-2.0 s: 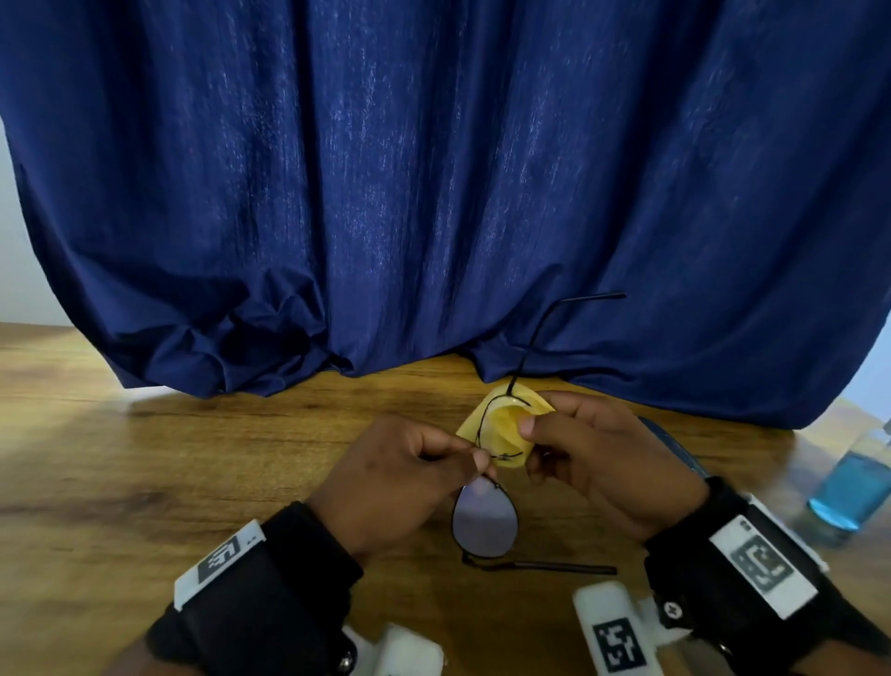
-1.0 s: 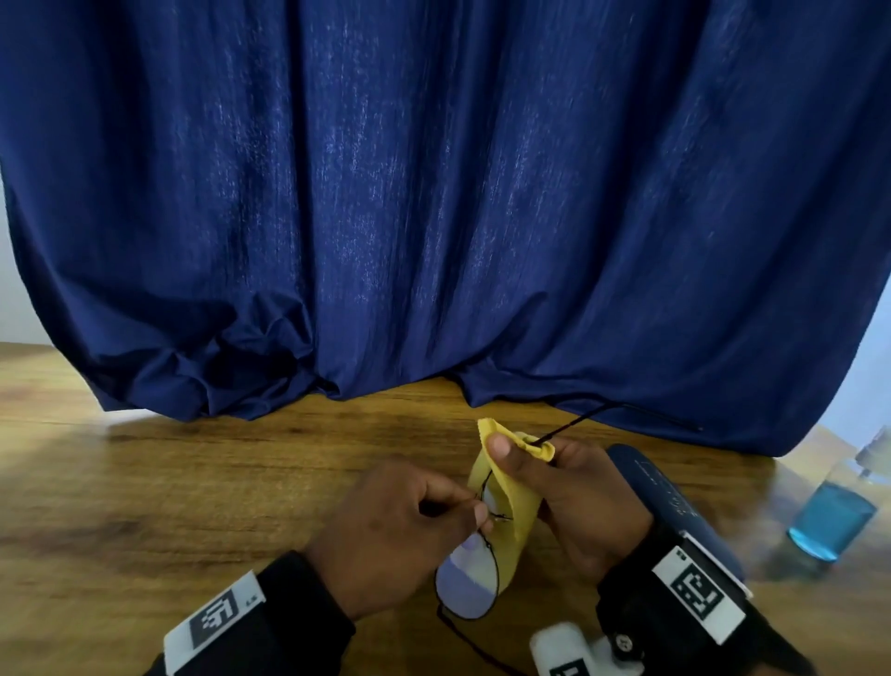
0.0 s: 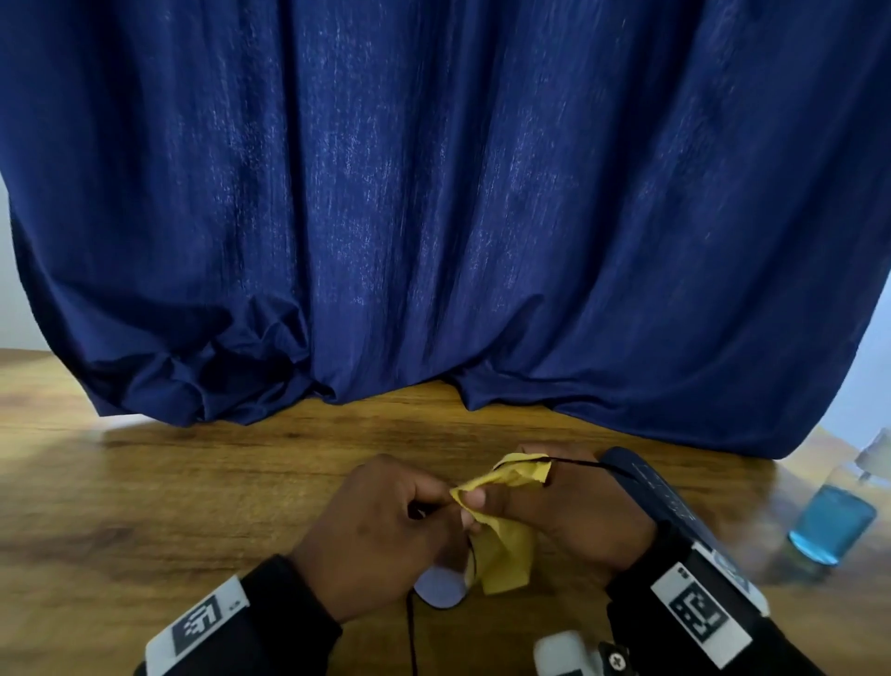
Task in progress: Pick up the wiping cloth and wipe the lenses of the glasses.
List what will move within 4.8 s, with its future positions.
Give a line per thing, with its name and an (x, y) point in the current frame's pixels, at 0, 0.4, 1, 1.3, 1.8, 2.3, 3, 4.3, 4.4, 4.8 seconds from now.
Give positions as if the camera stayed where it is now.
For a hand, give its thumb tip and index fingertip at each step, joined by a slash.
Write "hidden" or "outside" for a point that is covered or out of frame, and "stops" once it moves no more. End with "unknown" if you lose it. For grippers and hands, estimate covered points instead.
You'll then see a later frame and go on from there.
thin black-framed glasses: (451, 557) (450, 545) (462, 539) (457, 521) (452, 529) (442, 548) (445, 542) (447, 542) (438, 552) (446, 529)
yellow wiping cloth: (503, 525) (503, 529) (506, 526) (491, 511) (492, 512) (492, 528) (482, 514) (482, 497) (473, 509) (488, 497)
left hand: (468, 506)/(481, 530) (463, 494)/(480, 511) (465, 505)/(483, 526) (454, 496)/(472, 521) (454, 497)/(472, 520) (455, 501)/(472, 521) (452, 505)/(466, 541) (454, 503)/(462, 530) (457, 510)/(462, 535) (456, 503)/(450, 515)
right hand: (472, 494)/(484, 507) (472, 492)/(468, 494) (464, 480)/(479, 495) (474, 486)/(468, 483) (472, 497)/(466, 494) (465, 494)/(467, 500) (474, 482)/(480, 491) (477, 475)/(477, 481) (477, 486)/(486, 491) (492, 489)/(478, 468)

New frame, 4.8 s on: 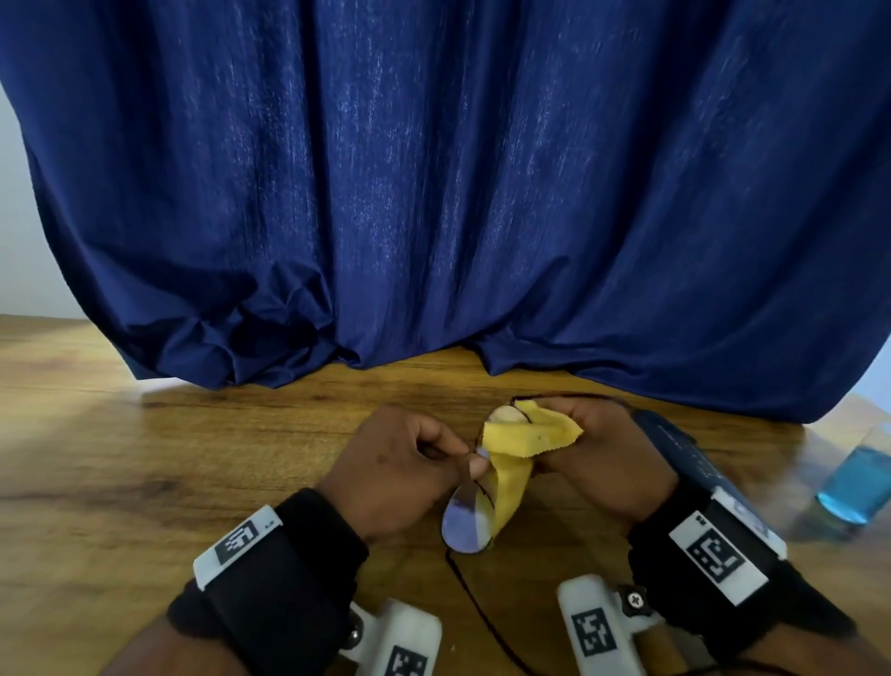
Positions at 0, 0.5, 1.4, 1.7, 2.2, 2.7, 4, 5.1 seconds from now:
thin black-framed glasses: (476, 482) (470, 416) (489, 420) (479, 419) (473, 412) (480, 415) (476, 419) (496, 443)
yellow wiping cloth: (515, 454) (500, 477) (513, 495) (514, 501) (508, 477) (513, 477) (483, 486) (553, 428)
left hand: (485, 458)/(480, 469) (467, 416)/(469, 434) (487, 421)/(485, 440) (473, 410)/(474, 425) (469, 409)/(473, 423) (477, 416)/(481, 426) (459, 408)/(463, 420) (476, 427)/(479, 441)
right hand: (519, 447)/(505, 426) (491, 467)/(481, 446) (501, 480)/(509, 464) (483, 462)/(495, 465) (492, 444)/(487, 451) (492, 443)/(489, 467) (485, 482)/(470, 459) (553, 391)/(559, 377)

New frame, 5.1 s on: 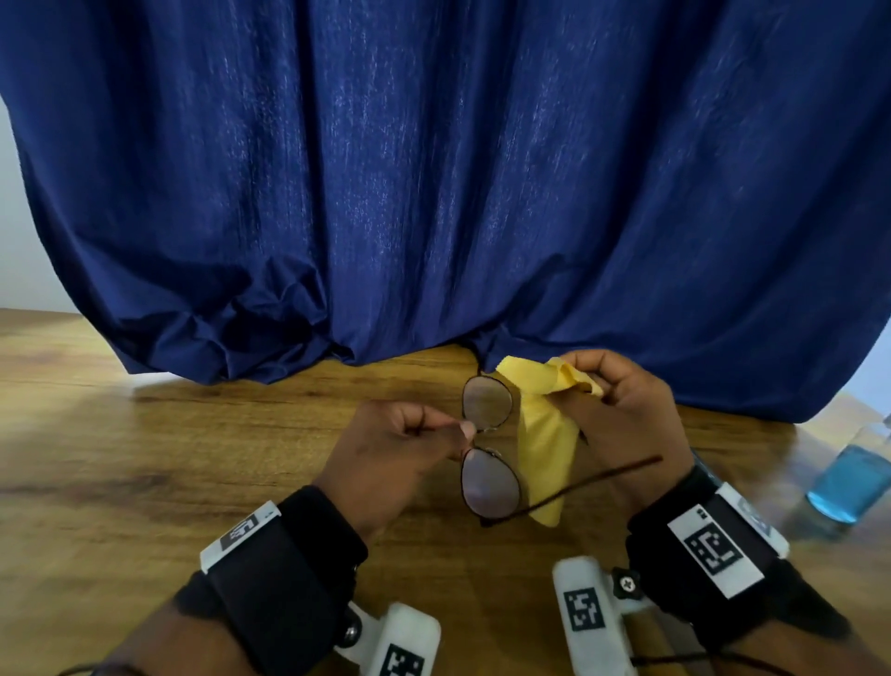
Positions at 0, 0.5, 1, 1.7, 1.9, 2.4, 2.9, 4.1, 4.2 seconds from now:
thin black-framed glasses: (487, 440) (494, 466) (490, 461) (485, 440) (488, 432) (477, 429) (492, 434) (456, 397) (459, 406)
yellow wiping cloth: (544, 425) (529, 449) (527, 456) (528, 476) (535, 457) (489, 448) (492, 421) (516, 423) (503, 428)
left hand: (468, 424)/(470, 438) (487, 450)/(489, 453) (480, 443)/(483, 449) (474, 427)/(476, 435) (470, 419)/(473, 423) (462, 416)/(463, 419) (479, 430)/(470, 435) (442, 390)/(445, 400) (448, 397)/(453, 408)
right hand: (546, 388)/(551, 375) (520, 433)/(517, 423) (519, 433)/(537, 399) (514, 442)/(533, 463) (544, 431)/(547, 433) (494, 433)/(470, 440) (511, 410)/(476, 415) (525, 391)/(516, 405) (508, 404)/(512, 413)

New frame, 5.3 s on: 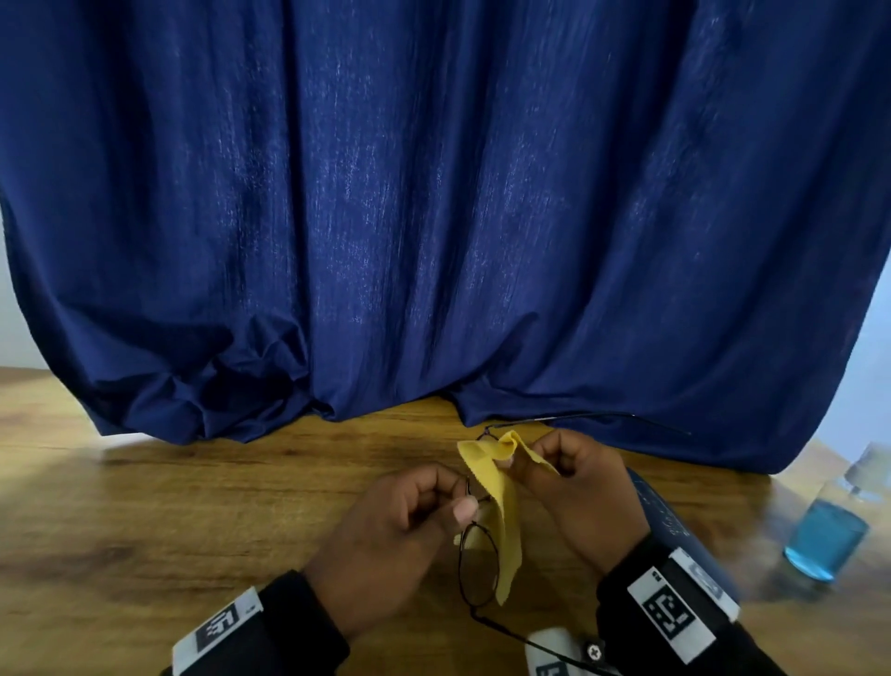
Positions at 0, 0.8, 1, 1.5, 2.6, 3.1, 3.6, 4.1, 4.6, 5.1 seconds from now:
thin black-framed glasses: (479, 516) (439, 447) (431, 433) (442, 430) (451, 429) (486, 502) (497, 507) (476, 495) (477, 492) (468, 505)
yellow wiping cloth: (501, 491) (543, 464) (531, 506) (482, 538) (522, 437) (502, 529) (524, 503) (522, 475) (512, 476) (482, 444)
left hand: (474, 498)/(478, 514) (436, 439)/(432, 452) (414, 435)/(411, 438) (422, 443)/(419, 434) (426, 440)/(435, 452) (476, 481)/(489, 491) (479, 501)/(498, 515) (455, 483)/(473, 493) stops
right hand: (497, 455)/(525, 470) (538, 422)/(554, 414) (525, 446)/(561, 349) (500, 488)/(491, 467) (557, 441)/(559, 403) (478, 488)/(486, 475) (529, 423)/(546, 428) (518, 437)/(530, 435) (514, 438)/(520, 431) (500, 455)/(492, 444)

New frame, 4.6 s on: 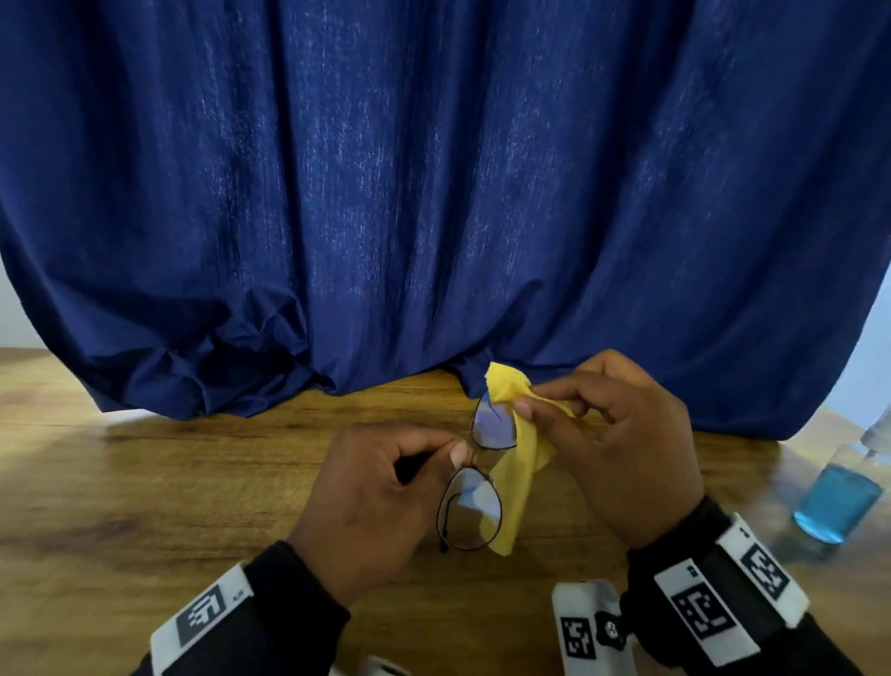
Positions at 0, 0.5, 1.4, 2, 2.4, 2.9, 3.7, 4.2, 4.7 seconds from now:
thin black-framed glasses: (482, 460) (472, 473) (445, 410) (441, 415) (431, 409) (424, 404) (461, 434) (454, 433) (465, 434)
yellow wiping cloth: (518, 443) (490, 411) (501, 460) (445, 505) (439, 470) (420, 466) (477, 410) (456, 417) (575, 445)
left hand: (459, 448)/(478, 456) (458, 444)/(477, 454) (420, 406)/(434, 413) (419, 411)/(426, 425) (409, 410)/(416, 416) (400, 397)/(404, 409) (441, 430)/(443, 443) (435, 432)/(435, 443) (441, 429)/(445, 438)
right hand: (519, 404)/(526, 398) (505, 422)/(497, 411) (528, 425)/(544, 449) (501, 411)/(451, 447) (511, 390)/(452, 426) (494, 409)/(430, 422) (535, 399)/(486, 384) (522, 393)/(503, 360) (589, 369)/(584, 351)

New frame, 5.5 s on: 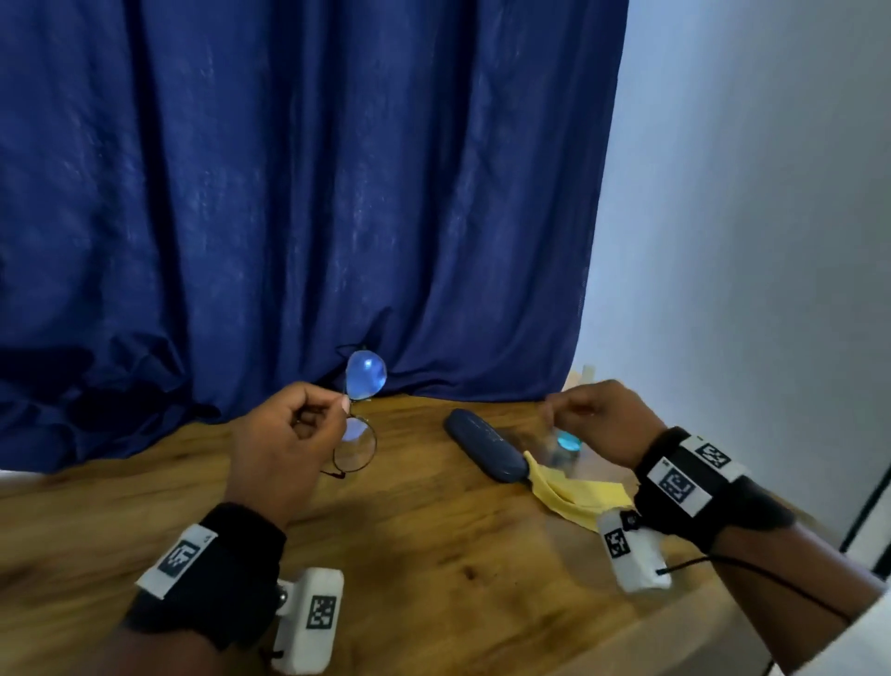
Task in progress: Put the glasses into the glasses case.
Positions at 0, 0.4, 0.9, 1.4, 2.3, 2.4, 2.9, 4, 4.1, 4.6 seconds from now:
thin black-framed glasses: (358, 408) (354, 417) (342, 420) (346, 447) (341, 465) (342, 476) (349, 499) (354, 486) stops
dark blue glasses case: (486, 446) (486, 446) (486, 446) (486, 446) (486, 446) (486, 446) (486, 446) (353, 431) (350, 407) (370, 374)
left hand: (343, 402)/(345, 408) (345, 418)/(349, 411) (332, 408)/(334, 411) (249, 425)/(250, 436) (290, 455)/(296, 456) (290, 462)/(295, 464) (298, 474)/(297, 487) (326, 389)/(356, 402) (337, 400)/(341, 387) (343, 398)/(333, 375)
right hand: (552, 418)/(543, 424) (379, 343)/(398, 365) (385, 398)/(385, 396) (392, 421)/(390, 417) (377, 452)/(371, 453) (381, 462)/(374, 467) (382, 470)/(381, 474) (363, 460)/(335, 393) (370, 428)/(350, 374) (367, 403)/(368, 346)

